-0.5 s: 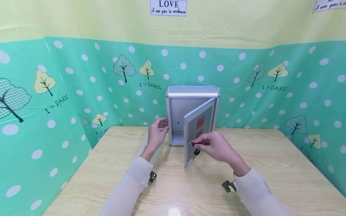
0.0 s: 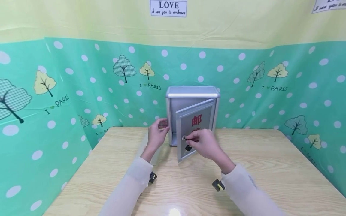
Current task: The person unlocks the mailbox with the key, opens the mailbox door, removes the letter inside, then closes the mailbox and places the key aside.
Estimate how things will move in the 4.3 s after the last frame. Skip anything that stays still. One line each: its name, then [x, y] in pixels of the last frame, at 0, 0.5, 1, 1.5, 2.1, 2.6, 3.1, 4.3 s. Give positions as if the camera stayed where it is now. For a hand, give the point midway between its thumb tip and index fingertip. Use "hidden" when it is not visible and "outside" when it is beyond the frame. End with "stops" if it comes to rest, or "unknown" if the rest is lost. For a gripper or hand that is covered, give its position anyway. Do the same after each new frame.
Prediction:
grey mailbox door with red characters: [196, 130] [194, 127] [193, 126] [192, 124] stops
bunch of black-headed keys: [187, 144] [184, 141] [181, 137] [179, 135] [177, 131] [177, 129] [177, 127] [178, 126]
right hand: [185, 143] [181, 139] [178, 135] [176, 132] [174, 128] [174, 127] [173, 128] [173, 131]

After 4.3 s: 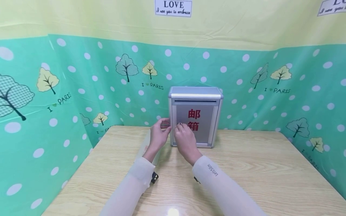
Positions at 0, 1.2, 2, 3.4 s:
bunch of black-headed keys: [180, 127] hidden [181, 131] [183, 146]
right hand: [175, 131] [176, 131] [179, 131] [181, 140]

